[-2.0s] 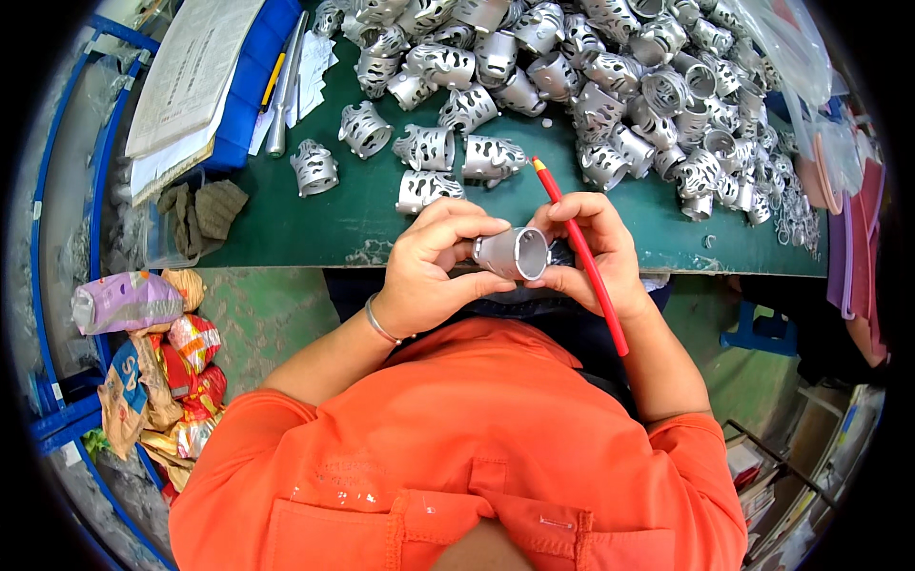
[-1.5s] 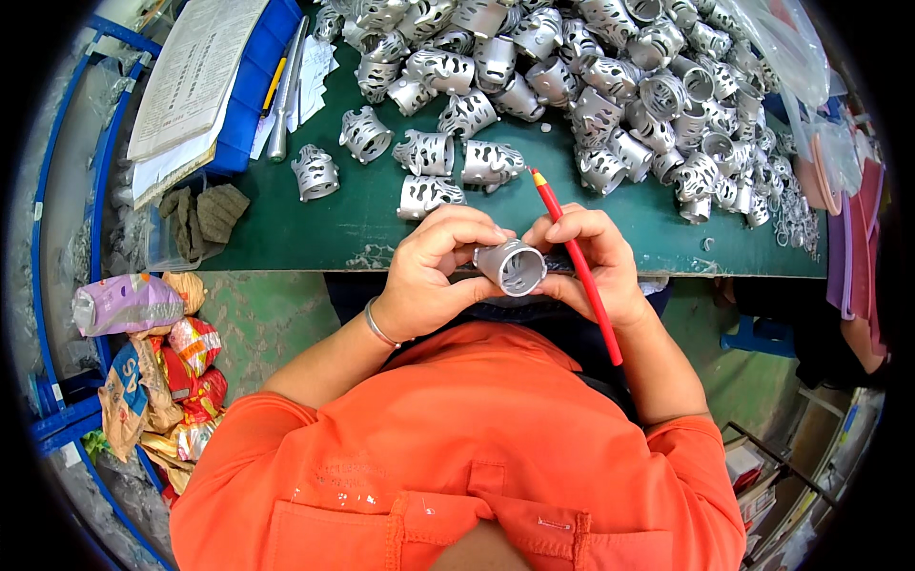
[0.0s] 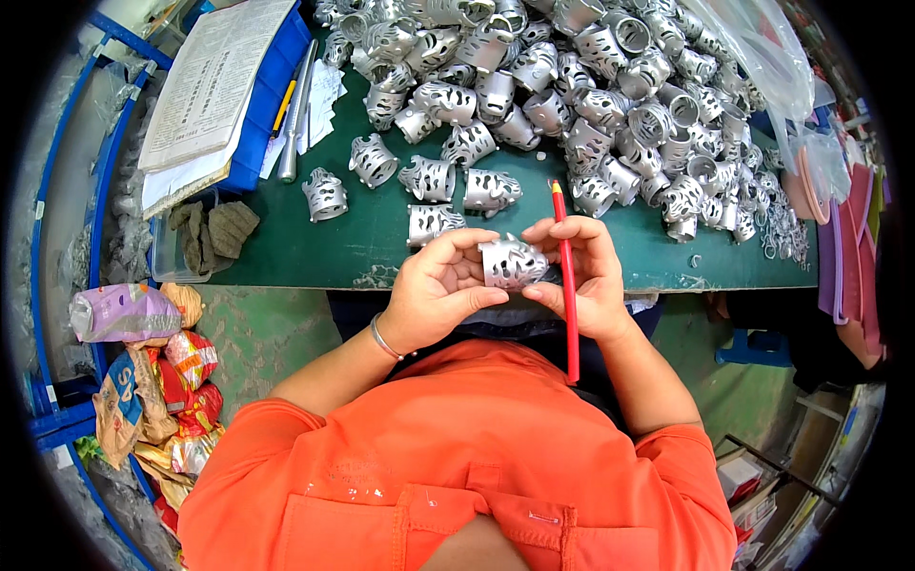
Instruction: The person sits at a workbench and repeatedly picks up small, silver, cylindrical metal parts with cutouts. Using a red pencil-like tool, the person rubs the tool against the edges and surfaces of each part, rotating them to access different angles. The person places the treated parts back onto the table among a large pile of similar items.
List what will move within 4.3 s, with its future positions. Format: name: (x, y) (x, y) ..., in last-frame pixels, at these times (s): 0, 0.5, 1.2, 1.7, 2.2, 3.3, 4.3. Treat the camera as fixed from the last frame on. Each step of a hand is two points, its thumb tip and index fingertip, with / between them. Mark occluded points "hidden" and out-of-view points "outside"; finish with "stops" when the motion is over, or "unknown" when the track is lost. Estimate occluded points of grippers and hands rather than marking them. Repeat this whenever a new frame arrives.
silver cylindrical part with cutouts: (512, 263) (511, 254) (511, 259) (517, 266) (513, 268) (511, 284) (515, 263)
left hand: (499, 297)/(496, 232) (497, 288)/(493, 226) (494, 287)/(495, 234) (500, 291)/(498, 227) (500, 299)/(497, 240) stops
right hand: (525, 293)/(551, 228) (532, 275)/(550, 228) (524, 290)/(541, 236) (530, 301)/(557, 247) (524, 298)/(544, 239) (533, 304)/(547, 250) (547, 253)/(552, 234)

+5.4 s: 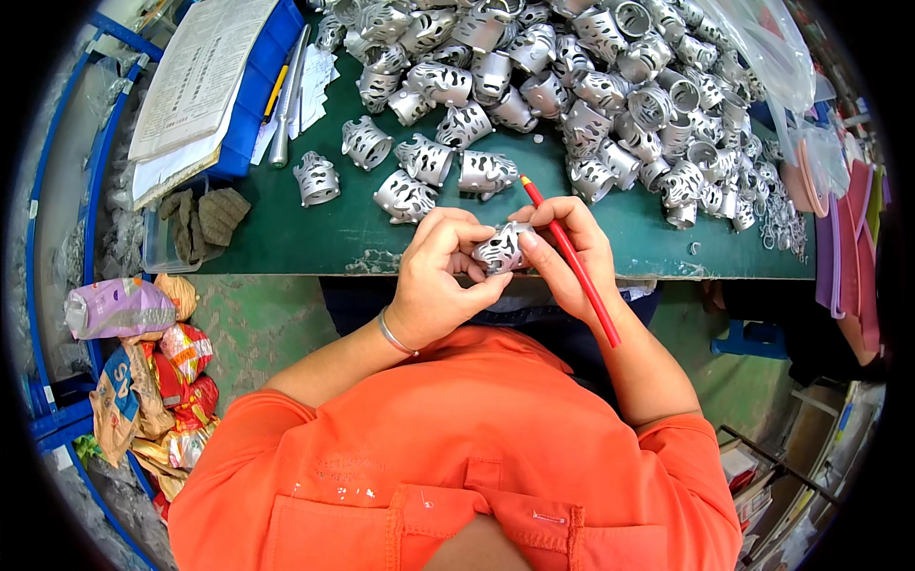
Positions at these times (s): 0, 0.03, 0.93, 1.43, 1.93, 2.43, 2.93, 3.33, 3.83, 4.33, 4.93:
left hand: (504, 274)/(493, 232) (504, 273)/(493, 232) (503, 272)/(487, 232) (489, 252)/(482, 226) (495, 261)/(485, 223) (498, 273)/(467, 208) (498, 275)/(468, 213) (499, 275)/(471, 214) (499, 276)/(471, 215) (493, 267)/(482, 229) (469, 229)/(481, 235)
right hand: (526, 235)/(530, 218) (527, 234)/(529, 218) (544, 224)/(536, 216) (520, 268)/(546, 217) (524, 270)/(549, 220) stops

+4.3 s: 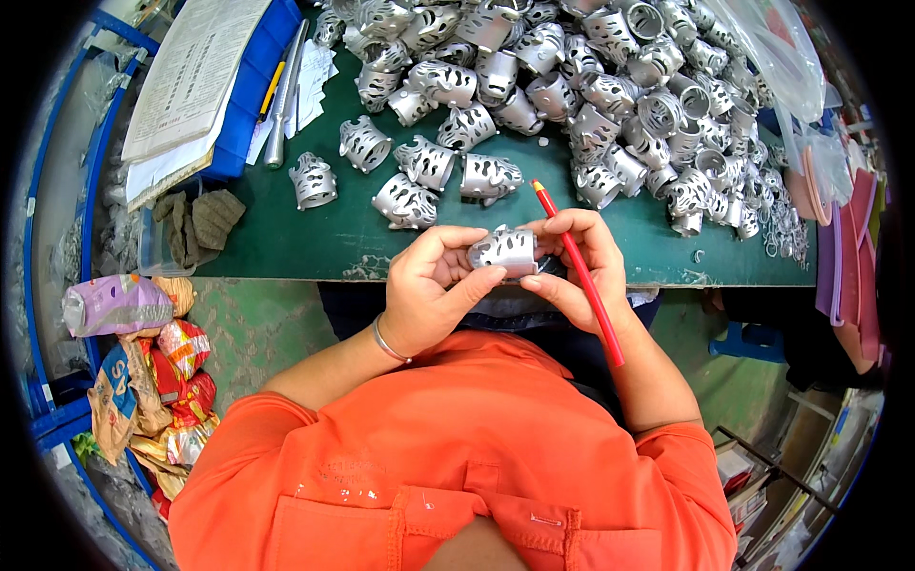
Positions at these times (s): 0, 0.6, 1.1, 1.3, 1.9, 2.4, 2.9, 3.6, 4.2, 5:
red pencil-like tool: (579, 270) (576, 275) (585, 270) (591, 267) (578, 266) (598, 246) (599, 270) (594, 266) (588, 261) (619, 317)
silver cylindrical part with cutouts: (503, 253) (505, 260) (511, 248) (515, 247) (510, 244) (532, 234) (533, 231) (526, 230) (520, 234) (516, 236)
left hand: (494, 275)/(484, 236) (471, 236)/(483, 241) (505, 276)/(506, 219) (501, 265)/(504, 224) (481, 241)/(489, 220) (552, 489)/(573, 458) unknown
right hand: (522, 285)/(547, 226) (520, 290)/(544, 237) (535, 249)/(551, 225) (545, 254)/(561, 224) (520, 276)/(555, 216) (541, 264)/(587, 221) (540, 263)/(587, 220) (530, 260)/(575, 212) (546, 237)/(561, 205) (564, 274)/(577, 276)

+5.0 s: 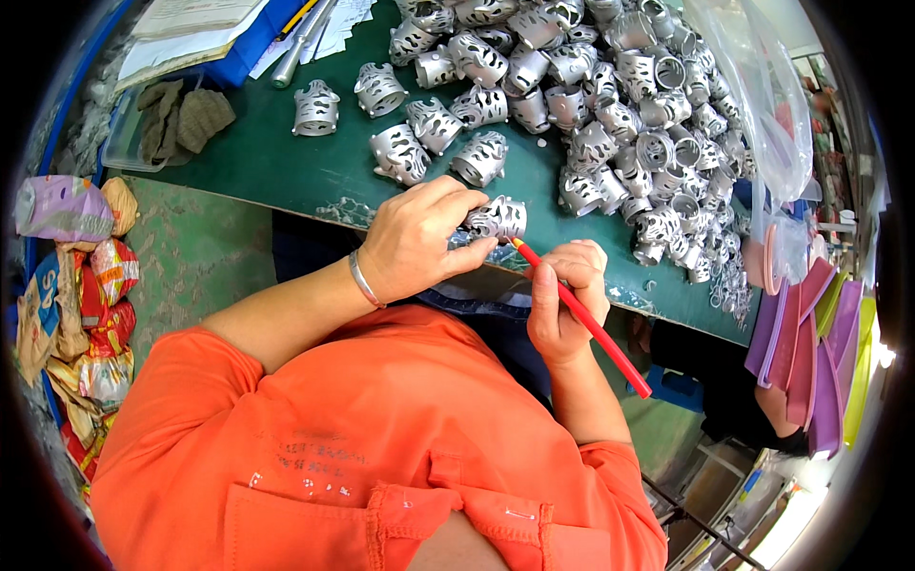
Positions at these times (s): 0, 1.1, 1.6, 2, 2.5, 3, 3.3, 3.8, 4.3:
red pencil-like tool: (580, 314) (595, 312) (598, 299) (571, 311) (585, 287) (537, 270) (533, 273) (767, 131) (655, 217)
silver cylindrical part with cutouts: (497, 218) (497, 227) (498, 229) (496, 226) (494, 228) (503, 231) (493, 239) (780, 120) hidden
left hand: (486, 241)/(483, 199) (482, 248)/(482, 208) (481, 246)/(484, 209) (478, 248)/(482, 208) (477, 248)/(481, 206) (475, 208)/(489, 206) (464, 207)/(484, 199) (461, 220)/(471, 196) (449, 235)/(445, 223)
right hand: (535, 264)/(549, 268) (551, 254)/(562, 263) (554, 246)/(565, 249) (525, 254)/(538, 260) (538, 243)/(556, 229) (486, 263)/(551, 230) (483, 263)/(538, 250) (761, 113)/(792, 130) (615, 138)/(641, 139)

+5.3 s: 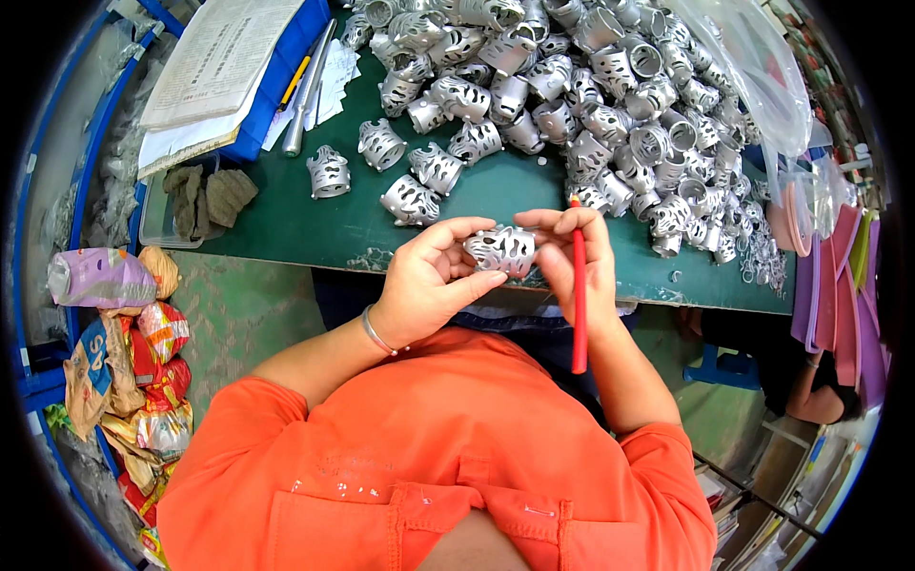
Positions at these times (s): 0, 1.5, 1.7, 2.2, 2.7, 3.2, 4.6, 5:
red pencil-like tool: (579, 283) (579, 277) (576, 277) (561, 287) (562, 302) (573, 316) (565, 323) (565, 312)
silver cylindrical part with cutouts: (502, 250) (517, 247) (514, 248) (511, 252) (513, 267) (513, 283) (511, 294) (522, 282)
left hand: (498, 279)/(493, 222) (493, 275)/(494, 230) (496, 277)/(494, 229) (490, 272)/(493, 235) (490, 291)/(495, 249) (486, 304)/(494, 261) (485, 292)/(500, 256) (491, 270)/(511, 235)
right hand: (536, 252)/(558, 231) (544, 263)/(567, 227) (537, 269)/(567, 230) (513, 283)/(558, 240) (505, 306)/(563, 257) (515, 314)/(575, 285) (497, 321)/(558, 293) (510, 311)/(568, 280)

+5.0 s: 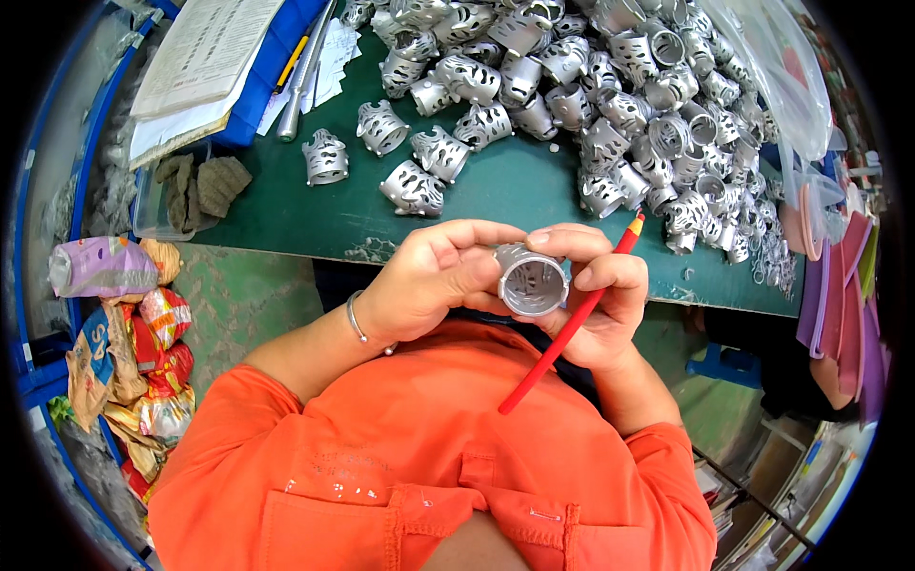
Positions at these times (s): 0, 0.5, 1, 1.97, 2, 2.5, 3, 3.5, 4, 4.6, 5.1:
red pencil-like tool: (576, 315) (585, 315) (572, 309) (562, 287) (563, 287) (597, 294) (591, 300) (591, 309) (585, 322) (513, 216) (476, 198)
silver cylindrical part with cutouts: (530, 280) (527, 272) (510, 267) (508, 241) (511, 238) (508, 240) (520, 250) (515, 257) (516, 280) hidden hidden
left hand: (498, 267)/(520, 228) (492, 293)/(498, 219) (496, 301)/(503, 211) (498, 286)/(501, 200) (499, 289)/(504, 204) (495, 262)/(502, 203) (497, 283)/(502, 205) (503, 295)/(509, 223) (500, 307)/(516, 248) (482, 294)/(495, 273) (469, 287)/(478, 274)
right hand: (517, 311)/(581, 281) (519, 327)/(594, 268) (518, 312)/(578, 265) (517, 275)/(565, 240) (517, 274)/(567, 240) (564, 234)/(558, 232) (551, 268)/(583, 243) (540, 288)/(596, 264) (529, 299)/(574, 289) (495, 190)/(511, 167) (464, 183)/(476, 153)

